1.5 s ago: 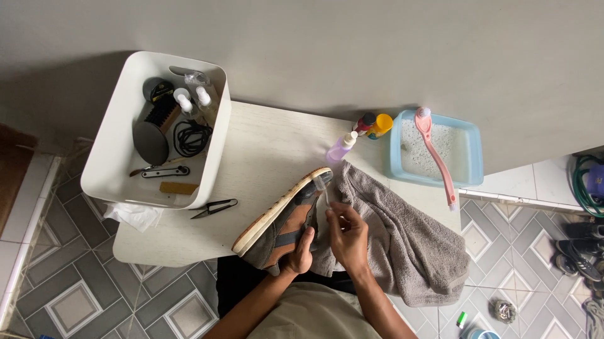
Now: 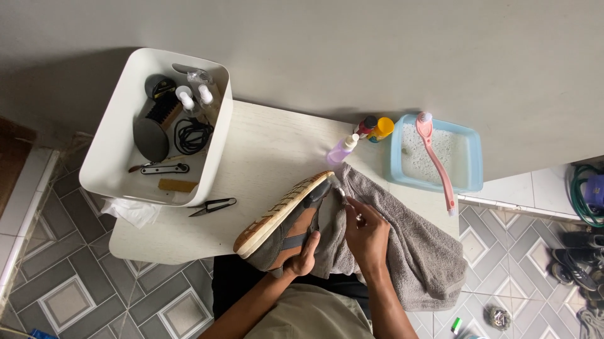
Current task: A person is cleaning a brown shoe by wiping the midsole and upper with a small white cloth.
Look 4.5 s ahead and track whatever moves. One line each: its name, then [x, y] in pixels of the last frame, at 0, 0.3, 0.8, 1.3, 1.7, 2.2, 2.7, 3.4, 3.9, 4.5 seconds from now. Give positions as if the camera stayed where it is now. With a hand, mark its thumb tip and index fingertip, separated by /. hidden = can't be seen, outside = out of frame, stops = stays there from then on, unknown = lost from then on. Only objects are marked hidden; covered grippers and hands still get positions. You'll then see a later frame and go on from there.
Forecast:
clear toothbrush: [344, 199] [345, 200] [339, 203] [329, 215] [345, 202] [332, 202] [398, 193] [431, 191] [407, 176] [370, 171]
gray towel: [402, 243] [402, 243] [402, 243] [402, 243] [402, 243] [402, 243] [402, 243] [402, 243] [402, 243] [413, 254]
left hand: [324, 246]/[319, 235] [323, 246]/[320, 234] [326, 229]/[315, 207] [326, 246]/[316, 229] [324, 235]/[317, 209] [321, 237]/[317, 226] [320, 242]/[314, 232] [315, 242]/[314, 231] [312, 236]/[315, 226] [320, 242]/[316, 235]
right hand: [347, 208]/[345, 200] [348, 208]/[346, 201] [346, 216]/[343, 210] [337, 225]/[330, 221] [354, 213]/[348, 207] [337, 214]/[333, 206] [407, 213]/[404, 200] [426, 212]/[424, 203] [411, 192]/[408, 180] [336, 198]/[355, 184]

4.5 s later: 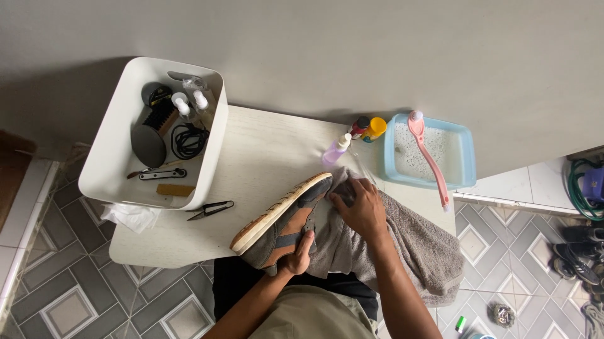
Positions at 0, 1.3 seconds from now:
gray towel: [398, 241] [387, 231]
right hand: [330, 196]/[348, 182] [320, 198]/[317, 196]

